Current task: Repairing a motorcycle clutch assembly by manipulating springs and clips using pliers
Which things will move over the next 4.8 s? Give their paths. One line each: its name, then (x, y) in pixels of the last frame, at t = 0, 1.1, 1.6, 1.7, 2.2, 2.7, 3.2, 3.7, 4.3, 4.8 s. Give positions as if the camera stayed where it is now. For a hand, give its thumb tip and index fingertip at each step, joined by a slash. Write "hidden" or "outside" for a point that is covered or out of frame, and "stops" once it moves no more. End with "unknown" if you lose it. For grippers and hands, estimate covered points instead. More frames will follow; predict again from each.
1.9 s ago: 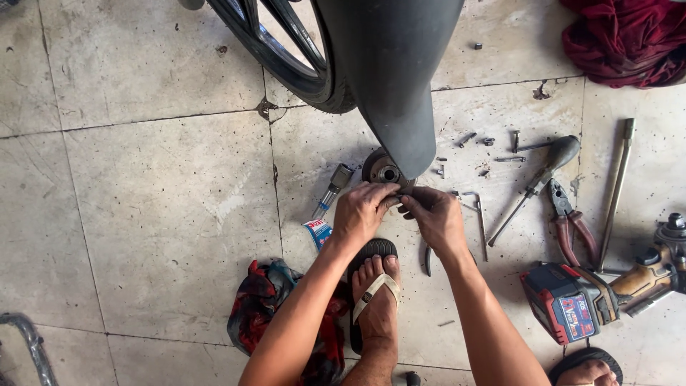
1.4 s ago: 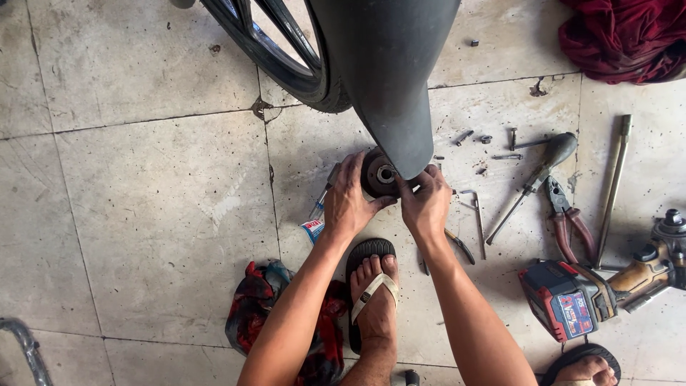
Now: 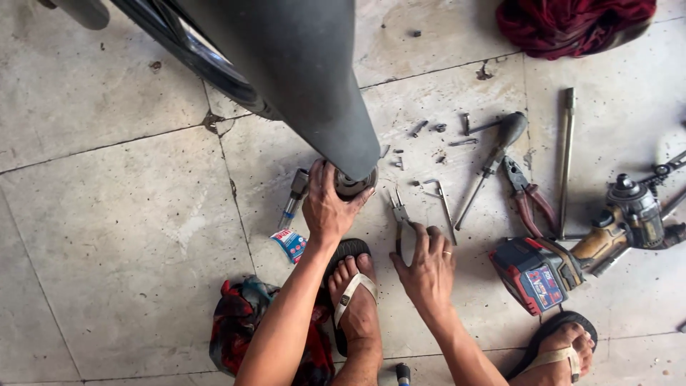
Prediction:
circlip pliers with dark handles: (403, 223) (372, 197) (369, 195) (369, 195) (370, 194) (368, 193) (378, 191) (381, 184) stops
left hand: (371, 189)/(335, 159) (356, 196)/(335, 170) (355, 196)/(334, 172) (355, 196)/(334, 172) (355, 196)/(333, 169) (355, 197)/(340, 175) (356, 200)/(325, 173) (351, 203)/(326, 176) (352, 194)/(334, 168) (351, 196)/(331, 171)
right hand: (394, 257)/(419, 223) (378, 204)/(372, 195) (378, 200)/(371, 195) (378, 200)/(371, 195) (373, 200)/(370, 193) (371, 202)/(368, 193) (368, 204)/(366, 191) (366, 209)/(365, 191) (361, 213)/(363, 184) (364, 211)/(363, 184)

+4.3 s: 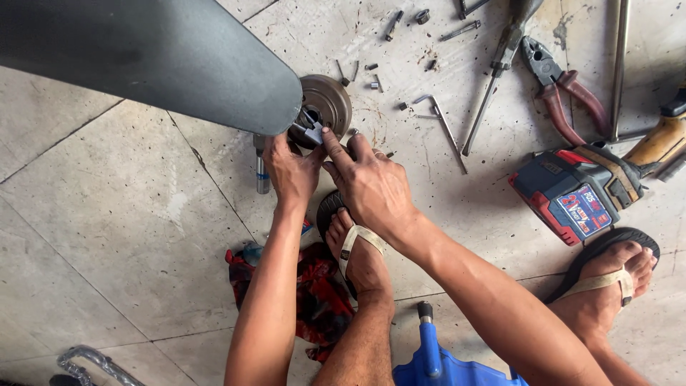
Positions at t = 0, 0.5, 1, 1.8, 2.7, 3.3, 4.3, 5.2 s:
left hand: (329, 138)/(297, 111) (328, 140)/(294, 116) (328, 144)/(292, 117) (327, 146)/(291, 117) (324, 142)/(291, 115) (327, 142)/(289, 116) (319, 139)/(280, 95) (319, 137)/(283, 88)
right hand: (331, 167)/(328, 129) (334, 164)/(328, 129) (329, 159)/(323, 129) (335, 153)/(328, 127) (332, 159)/(321, 126) (335, 150)/(326, 124) (329, 161)/(318, 123) (332, 151)/(318, 115)

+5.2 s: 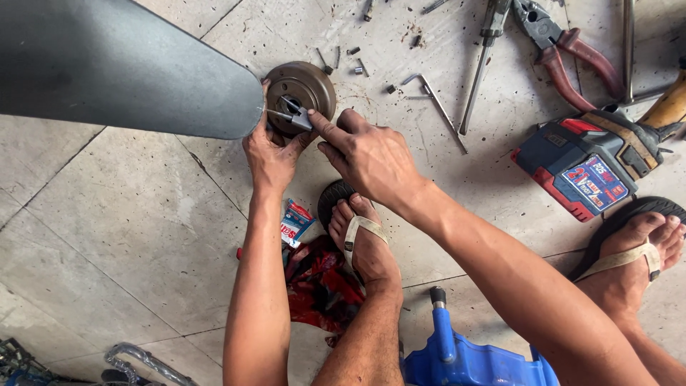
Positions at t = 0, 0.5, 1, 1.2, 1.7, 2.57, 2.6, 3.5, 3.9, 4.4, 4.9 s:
left hand: (316, 132)/(273, 87) (320, 150)/(289, 113) (327, 149)/(296, 117) (332, 146)/(297, 115) (332, 144)/(281, 122) (319, 135)/(281, 117) (316, 134)/(282, 117) (310, 132)/(293, 117) (308, 134)/(289, 120) (308, 135)/(285, 116) (313, 138)/(288, 119)
right hand: (326, 145)/(308, 110) (326, 144)/(316, 116) (323, 144)/(315, 117) (322, 144)/(314, 116) (317, 148)/(308, 116) (321, 146)/(306, 118) (320, 147)/(305, 119) (313, 133)/(304, 115) (313, 120)/(310, 122) (327, 135)/(320, 124) (323, 134)/(314, 118)

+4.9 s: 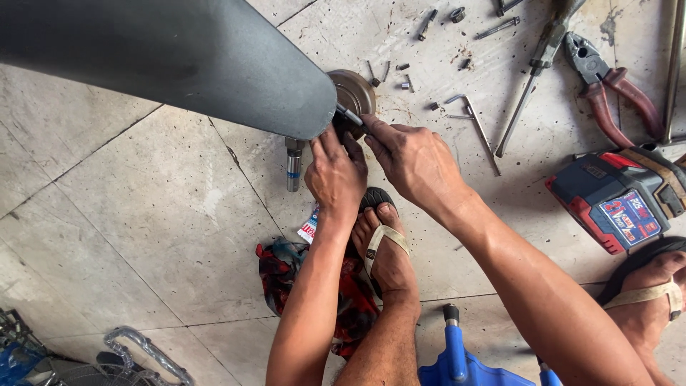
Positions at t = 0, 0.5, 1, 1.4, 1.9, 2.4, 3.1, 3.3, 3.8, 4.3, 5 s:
circlip pliers with dark handles: (356, 120) (341, 127) (345, 124) (335, 122) (342, 129) (340, 133) (339, 132) (339, 136) (345, 132) (352, 114) (364, 122)
left hand: (348, 140)/(327, 118) (327, 114)/(325, 118) (322, 115)/(309, 105) (321, 109)/(316, 104) (321, 109)/(322, 105) (325, 114)/(314, 105) (326, 104)/(328, 119) (322, 104)/(324, 118) (324, 122)/(310, 116) (360, 137)/(334, 109) (362, 141)/(332, 108)
right hand: (371, 137)/(362, 120) (357, 152)/(345, 115) (359, 147)/(348, 116) (355, 154)/(340, 111) (358, 162)/(347, 119) (355, 165)/(347, 126) (361, 160)/(343, 123) (361, 161)/(345, 125) (359, 162)/(351, 126) (367, 129)/(350, 116) (376, 147)/(370, 126)

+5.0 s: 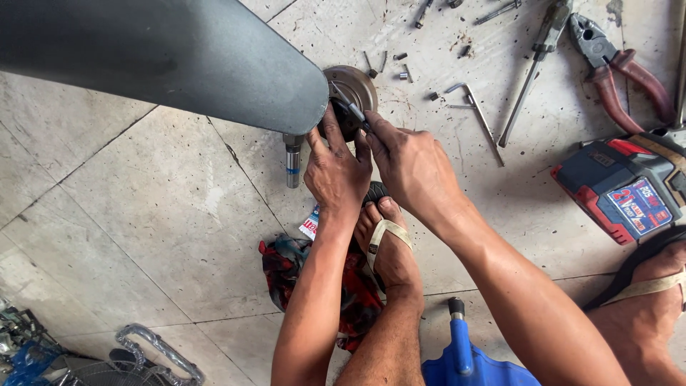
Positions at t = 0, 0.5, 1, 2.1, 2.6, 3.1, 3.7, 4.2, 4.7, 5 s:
circlip pliers with dark handles: (359, 116) (353, 120) (338, 118) (340, 124) (342, 126) (345, 124) (340, 123) (334, 128) stops
left hand: (360, 135)/(327, 103) (359, 137)/(325, 103) (319, 122)/(296, 103) (347, 140)/(319, 98) (350, 140)/(320, 102) (354, 138)/(321, 105) (341, 137)/(295, 111) (316, 125)/(289, 99) (314, 135)/(296, 107) (304, 131)/(286, 108)
right hand: (372, 140)/(366, 119) (368, 147)/(361, 118) (354, 147)/(343, 107) (354, 160)/(345, 121) (357, 160)/(345, 120) (358, 157)/(350, 122) (360, 155)/(345, 117) (354, 159)/(338, 122) stops

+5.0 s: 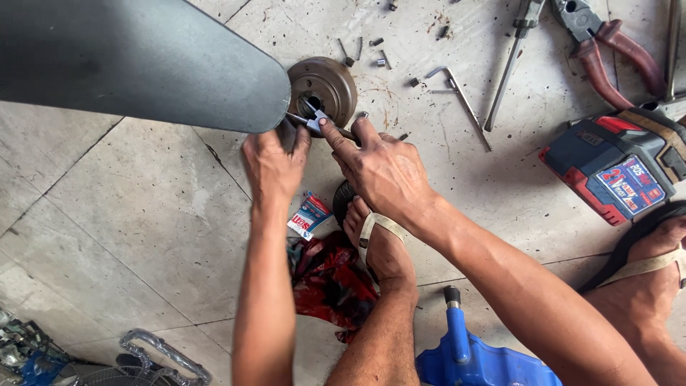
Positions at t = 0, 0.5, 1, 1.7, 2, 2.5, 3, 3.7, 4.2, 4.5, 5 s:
circlip pliers with dark handles: (319, 124) (331, 130) (351, 146) (334, 116) (326, 110) (319, 107) (314, 120) (316, 123) (318, 122) (322, 122) (329, 129)
left hand: (293, 128)/(273, 106) (313, 128)/(302, 97) (310, 132)/(301, 103) (306, 143)/(295, 105) (312, 137)/(296, 108) (313, 142)/(299, 111) (293, 145)/(275, 101) (260, 124)/(248, 99) (292, 99)/(304, 90) (309, 97)/(317, 100) (304, 93)/(317, 98)
right hand: (342, 157)/(323, 119) (346, 160)/(327, 125) (371, 185)/(357, 144) (350, 136)/(340, 120) (341, 128)/(332, 126) (329, 126)/(336, 140) (337, 145)/(326, 117) (341, 152)/(325, 117) (343, 152)/(327, 115) (358, 153)/(331, 123) (351, 158)/(329, 124)

